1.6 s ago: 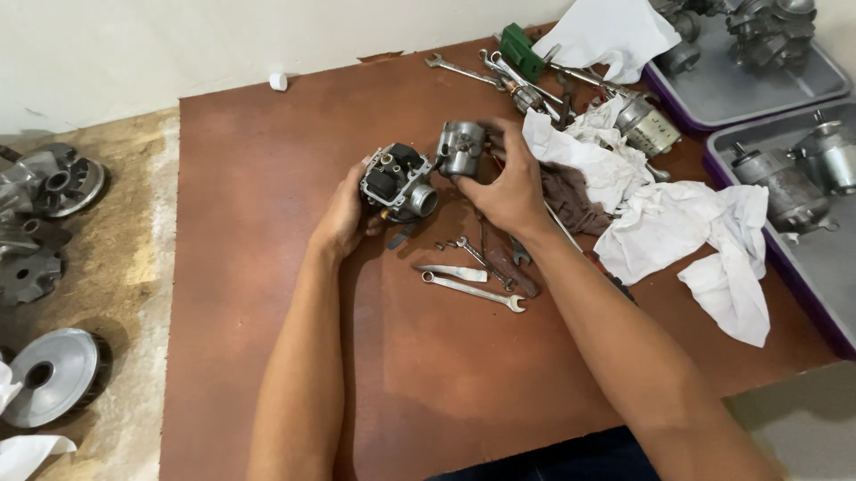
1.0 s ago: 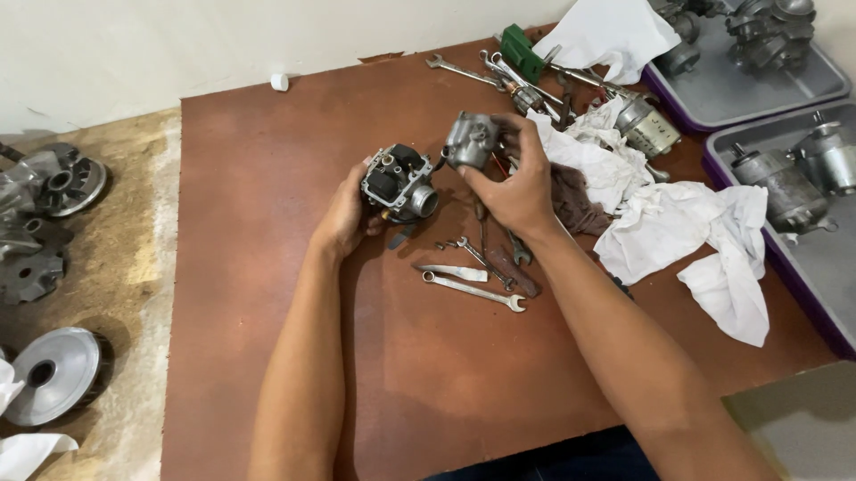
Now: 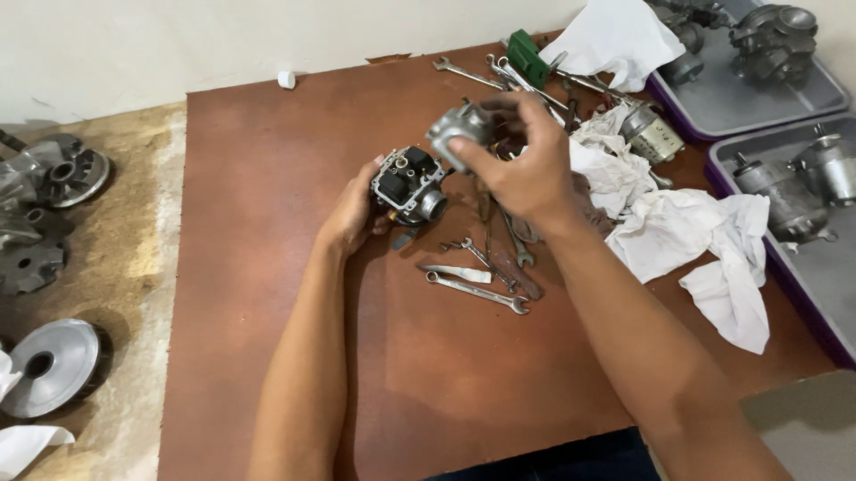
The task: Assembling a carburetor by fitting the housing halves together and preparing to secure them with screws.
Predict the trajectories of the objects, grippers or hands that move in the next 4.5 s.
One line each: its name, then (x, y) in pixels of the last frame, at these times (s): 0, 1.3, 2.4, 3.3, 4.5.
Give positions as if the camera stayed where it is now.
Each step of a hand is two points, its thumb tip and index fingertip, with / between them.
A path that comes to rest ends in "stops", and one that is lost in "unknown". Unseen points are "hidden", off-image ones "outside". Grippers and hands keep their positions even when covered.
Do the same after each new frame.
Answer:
silver carburetor float bowl: (461, 134) (420, 146) (430, 126) (421, 128) (415, 141)
left hand: (383, 155)/(390, 187) (382, 149)/(402, 188) stops
right hand: (450, 142)/(484, 103) (405, 163)/(431, 120) (446, 133)/(435, 97) (418, 133)/(427, 98) (407, 155)/(419, 112)

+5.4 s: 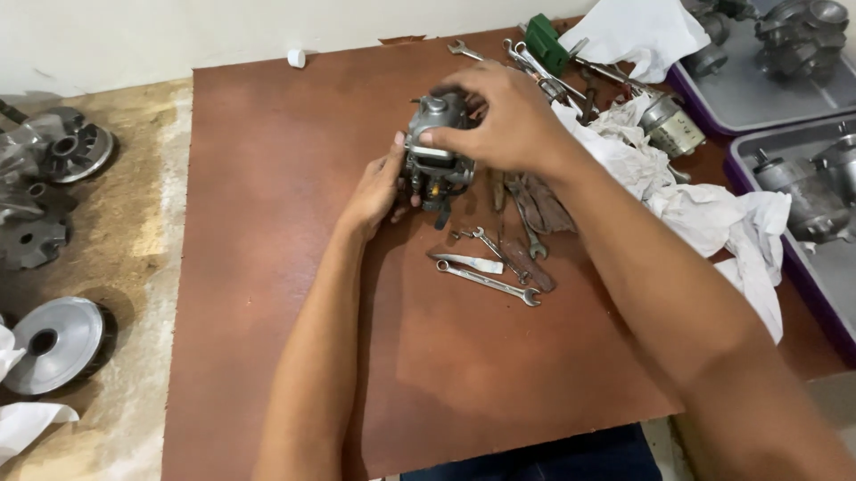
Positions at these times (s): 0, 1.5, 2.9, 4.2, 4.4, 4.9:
carburetor body with black floats: (439, 175) (436, 183) (437, 193) (438, 189) (438, 189) (435, 198)
silver carburetor float bowl: (439, 122) (437, 136) (451, 149) (439, 150) (439, 151) (428, 168)
left hand: (396, 136)/(416, 180) (392, 132)/(421, 178) (413, 156)/(416, 169) (417, 169)/(415, 167) (417, 171)/(416, 167) (397, 168)/(413, 164)
right hand: (431, 141)/(444, 89) (431, 161)/(438, 110) (452, 183)/(454, 124) (476, 165)/(478, 181) (477, 165)/(477, 178) (469, 180)/(474, 193)

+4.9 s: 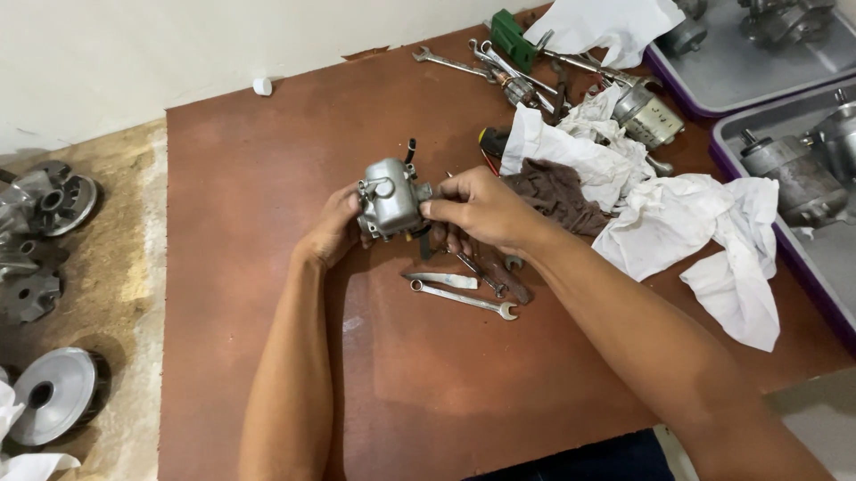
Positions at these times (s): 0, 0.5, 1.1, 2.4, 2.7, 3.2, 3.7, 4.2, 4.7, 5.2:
carburetor body with black floats: (400, 224) (395, 226) (388, 217) (396, 232) (393, 231) (392, 230) (393, 210) (399, 203) stops
silver carburetor float bowl: (389, 195) (387, 193) (402, 187) (407, 203) (407, 202) (404, 200) (396, 172) stops
left hand: (359, 197)/(382, 186) (367, 197)/(382, 192) (321, 166)/(388, 184) (377, 200)/(386, 212) (376, 197)/(385, 210) (372, 184)/(389, 209) (353, 153)/(399, 209) (364, 159)/(391, 204) (374, 151)/(352, 183) (382, 143)/(365, 177)
right hand: (426, 207)/(432, 220) (401, 215)/(416, 159) (421, 198)/(412, 160) (430, 211)/(405, 172) (426, 213)/(401, 175) (421, 207)/(400, 169) (415, 156)/(403, 144) (421, 142)/(406, 130) stops

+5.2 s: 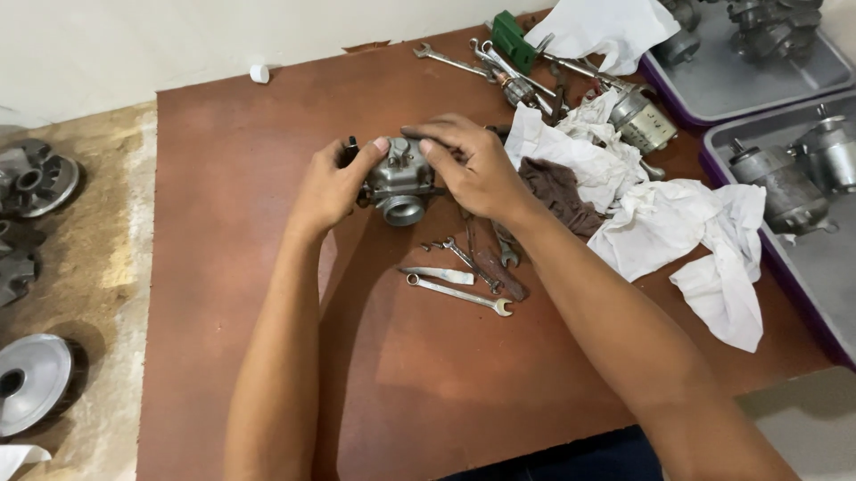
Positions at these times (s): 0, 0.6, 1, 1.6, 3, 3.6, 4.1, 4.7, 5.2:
small screw: (436, 243) (436, 243) (436, 243) (436, 243) (436, 243) (436, 243) (436, 243) (439, 243) (438, 189)
left hand: (386, 138)/(366, 172) (397, 138)/(366, 173) (395, 138)/(368, 174) (379, 134)/(366, 172) (384, 133)/(363, 177) (376, 145)/(363, 163) (376, 165)/(371, 167) (374, 156)/(368, 166) (375, 171)/(371, 167)
right hand: (424, 142)/(408, 124) (417, 185)/(420, 137) (419, 185)/(419, 141) (429, 173)/(407, 130) (421, 172)/(413, 122) (429, 165)/(410, 140) (422, 170)/(413, 147) (447, 250)/(445, 238) (457, 191)/(457, 189)

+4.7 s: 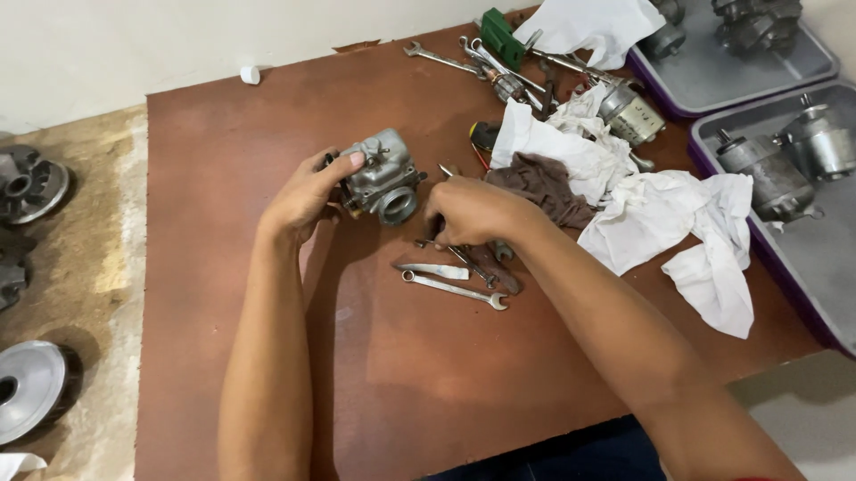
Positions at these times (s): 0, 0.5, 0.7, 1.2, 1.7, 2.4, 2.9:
silver carburetor float bowl: (379, 158) (384, 171) (386, 171) (387, 167) (385, 236) (388, 173) (394, 153)
small screw: (433, 240) (431, 186) (426, 186) (421, 180) (435, 161) (411, 188) hidden
left hand: (366, 155)/(360, 166) (368, 170)/(363, 167) (369, 173)/(365, 167) (374, 165)/(369, 169) (363, 251)/(385, 187) (372, 169)/(375, 164) (395, 147)/(378, 174)
right hand: (441, 248)/(439, 236) (450, 188)/(450, 186) (443, 188)/(438, 189) (437, 183)/(429, 177) (449, 166)/(438, 155) (426, 191)/(414, 188) (400, 178)/(400, 177)

